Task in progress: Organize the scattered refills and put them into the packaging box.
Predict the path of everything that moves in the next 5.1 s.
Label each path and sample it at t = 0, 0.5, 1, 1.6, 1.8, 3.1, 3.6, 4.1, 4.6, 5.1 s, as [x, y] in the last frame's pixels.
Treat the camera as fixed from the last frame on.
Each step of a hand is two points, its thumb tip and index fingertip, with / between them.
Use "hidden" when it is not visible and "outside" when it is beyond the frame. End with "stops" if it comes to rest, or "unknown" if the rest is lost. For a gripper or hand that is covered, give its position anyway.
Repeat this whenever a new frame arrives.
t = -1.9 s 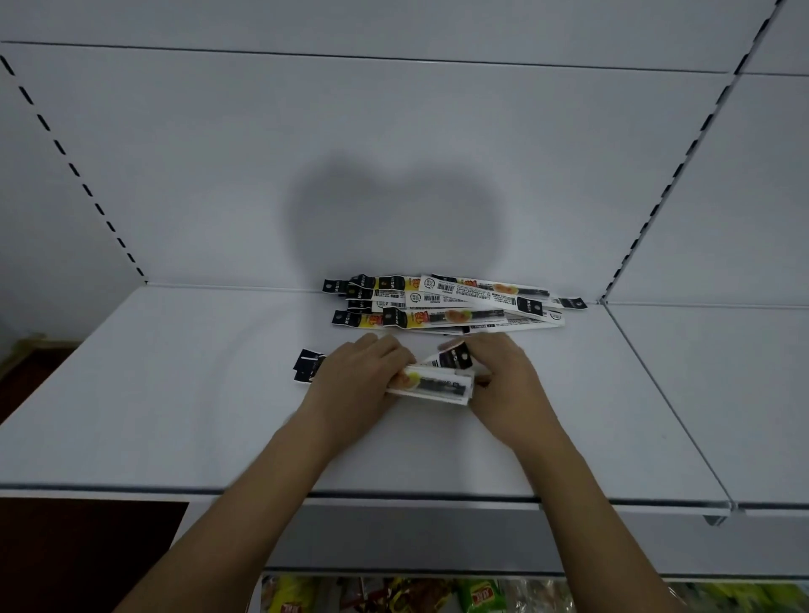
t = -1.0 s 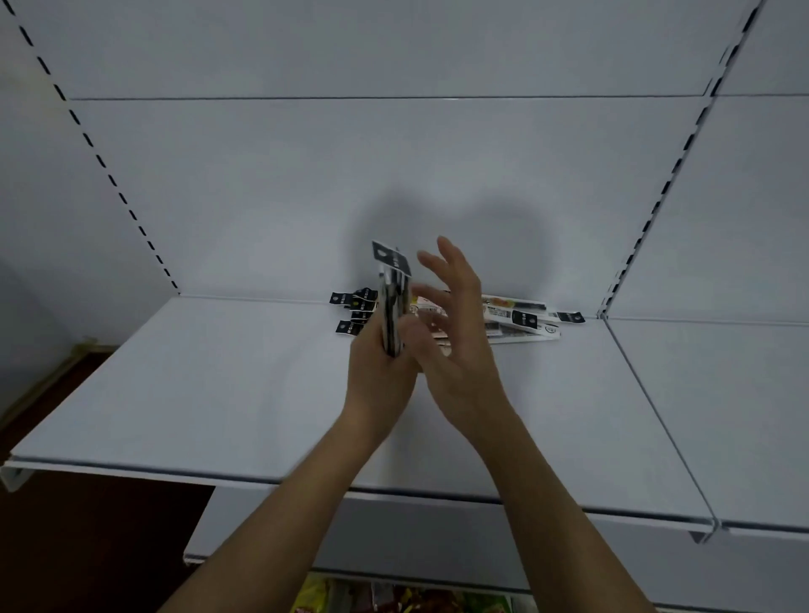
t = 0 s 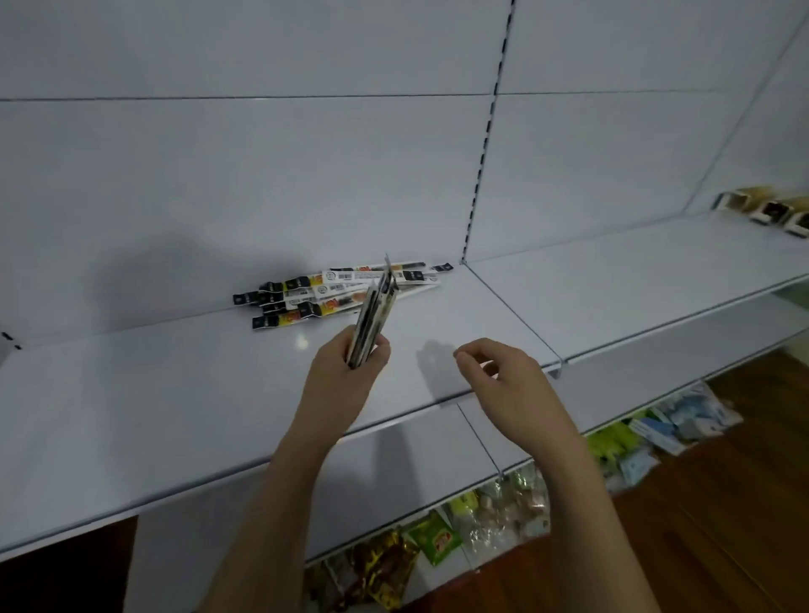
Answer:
bundle of packaged pen refills: [372, 319] [621, 373] outside outside outside [802, 149] outside outside [794, 168] [789, 175]
yellow and white refill box: [774, 211] [774, 211] [774, 211] [774, 211] [774, 211] [774, 211] [791, 202] outside outside outside
left hand: [383, 343]/[376, 356] [638, 407]/[624, 415] outside outside outside [807, 153]/outside outside outside [792, 154]/[792, 159] [783, 157]/[793, 176]
right hand: [462, 352]/[452, 361] [743, 476]/[732, 486] outside outside outside outside outside/[794, 190] outside [808, 207]/[786, 193] [766, 196]/[750, 181]

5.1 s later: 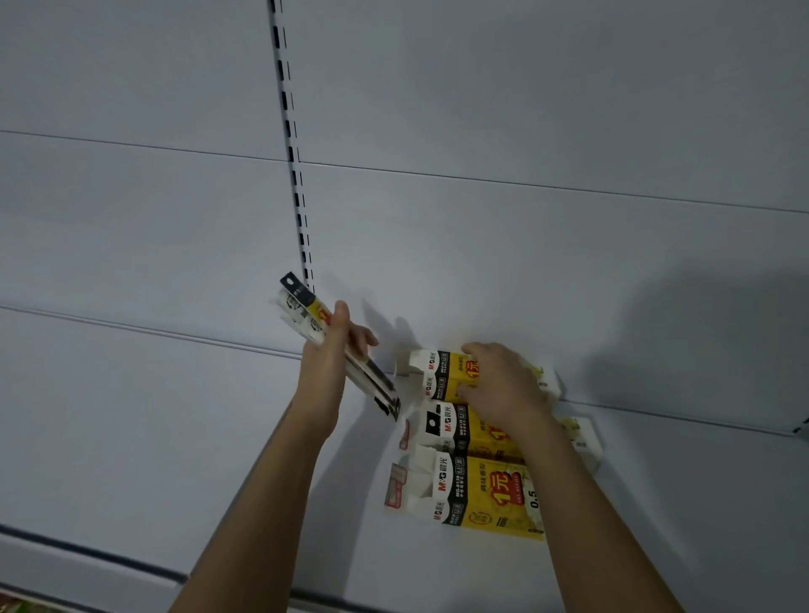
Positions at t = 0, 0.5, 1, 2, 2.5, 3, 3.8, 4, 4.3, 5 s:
bundle of packaged pen refills: [339, 344] [335, 341] [337, 307] [373, 328] [394, 331] hidden hidden hidden hidden hidden
yellow and white refill box: [480, 377] [477, 368] [455, 347] [450, 349] [441, 340] [438, 346] [469, 383] [486, 386] [486, 386] hidden
left hand: [344, 304]/[359, 352] [347, 315]/[362, 327] [355, 275]/[352, 279] [356, 307]/[383, 317] [375, 318]/[357, 315] [379, 339]/[370, 326] [379, 392]/[387, 388] [347, 424]/[352, 414] [209, 589]/[210, 561] outside
right hand: [459, 384]/[463, 344] [450, 382]/[449, 341] [451, 368]/[458, 316] [438, 371]/[445, 315] [433, 366]/[444, 310] [426, 368]/[436, 319] [457, 370]/[449, 349] [429, 398]/[416, 389] [296, 571]/[286, 553] outside

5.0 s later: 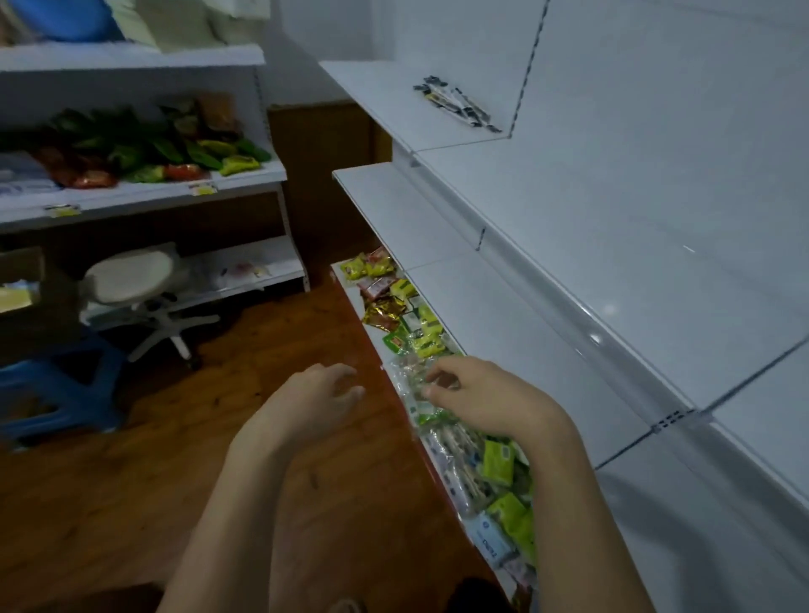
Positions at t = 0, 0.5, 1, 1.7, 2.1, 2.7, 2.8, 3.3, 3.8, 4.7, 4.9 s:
bundle of packaged pen refills: hidden hidden hidden hidden hidden [435, 100] [434, 100] [431, 104] [418, 98] stops
left hand: [364, 382]/[358, 366] [325, 257]/[324, 249] [287, 178]/[287, 176] [320, 99]/[327, 103] [378, 72]/[382, 73] [429, 97]/[440, 100] [424, 97]/[438, 101] [425, 101]/[426, 103] [414, 103]/[432, 90] [414, 104]/[424, 91] [409, 99]/[419, 97]
right hand: [421, 381]/[419, 376] [367, 249]/[370, 252] [330, 165]/[333, 171] [338, 102]/[341, 109] [393, 74]/[390, 76] [450, 118]/[460, 104] [448, 118]/[456, 106] [446, 123]/[457, 120] [431, 114]/[429, 111] [426, 99]/[425, 102] [432, 98]/[436, 103]

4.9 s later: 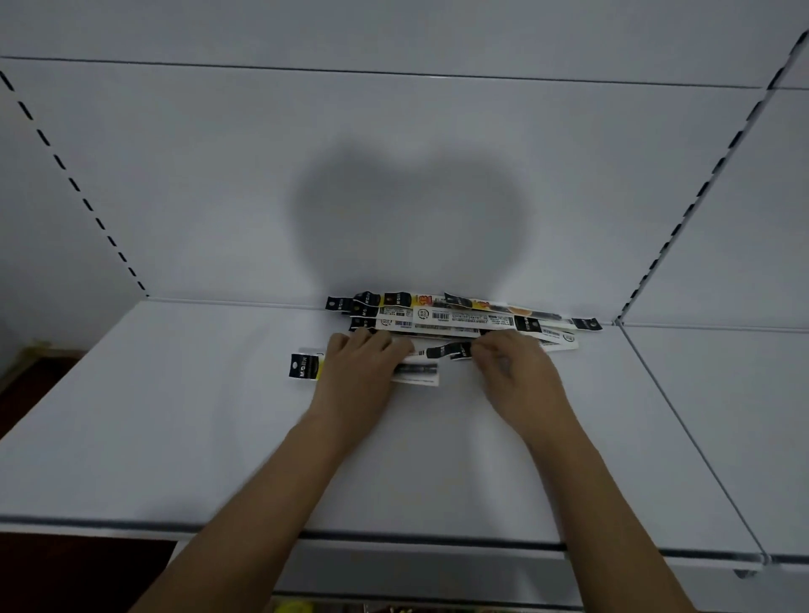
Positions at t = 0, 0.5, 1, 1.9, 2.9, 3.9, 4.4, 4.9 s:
bundle of packaged pen refills: [379, 365] [386, 367] [386, 363] [382, 363] [347, 336] [390, 366] [356, 346] [476, 496]
pile of packaged pen refills: [458, 315] [458, 315] [455, 315] [438, 342] stops
left hand: [371, 373]/[399, 356] [395, 375]/[404, 345] [371, 376]/[396, 347] [374, 382]/[399, 350] [326, 355]/[344, 323] [383, 381]/[401, 342] [384, 355]/[376, 373] [477, 519]/[454, 534]
right hand: [475, 353]/[469, 351] [485, 371]/[472, 364] [488, 320]/[495, 294] [485, 348]/[466, 310] [427, 398]/[441, 376] [439, 352]/[422, 345] [458, 373]/[445, 363] [569, 596]/[554, 593]

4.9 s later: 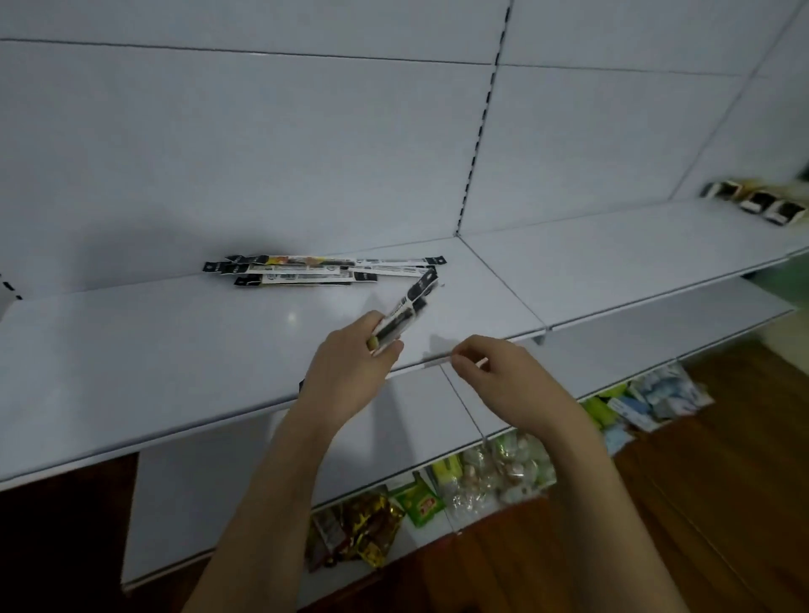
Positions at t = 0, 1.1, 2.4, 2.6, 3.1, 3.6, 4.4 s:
bundle of packaged pen refills: [394, 324] outside outside outside [776, 174] [800, 151] outside
yellow and white refill box: [726, 191] [726, 191] [726, 191] [726, 191] [719, 194] [713, 185] [736, 172]
left hand: [399, 339]/[388, 348] outside outside outside [773, 159]/[773, 171] [797, 135]/[801, 145] outside
right hand: [455, 353]/[449, 361] outside outside outside [778, 170]/[770, 166] [773, 175]/[766, 155] [797, 162]/outside

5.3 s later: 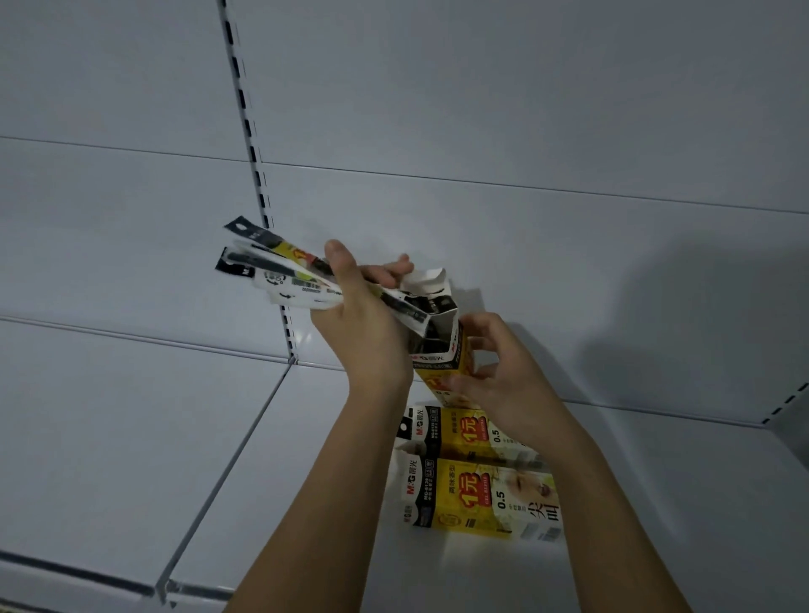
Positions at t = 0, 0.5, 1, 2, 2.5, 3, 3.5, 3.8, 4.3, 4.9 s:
bundle of packaged pen refills: [326, 281] [348, 276] [379, 259] [364, 300] [365, 293] [371, 306] hidden hidden hidden hidden
yellow and white refill box: [442, 348] [432, 349] [428, 351] [429, 351] [420, 352] [414, 352] [412, 349] [402, 345] [469, 389] [503, 400]
left hand: [338, 245]/[396, 280] [392, 261]/[395, 282] [441, 273]/[412, 283] [417, 350]/[413, 311] [408, 313]/[338, 235] [379, 306]/[350, 264] [384, 330]/[392, 307] [365, 335]/[378, 331] [378, 362]/[396, 351] [366, 427]/[359, 404]
right hand: [441, 373]/[454, 324] [430, 374]/[437, 323] [411, 377]/[425, 326] [423, 379]/[433, 323] [414, 372]/[421, 318] [409, 375]/[416, 321] [403, 369]/[413, 319] [393, 370]/[393, 318] [456, 395]/[440, 369] [431, 386]/[414, 379]

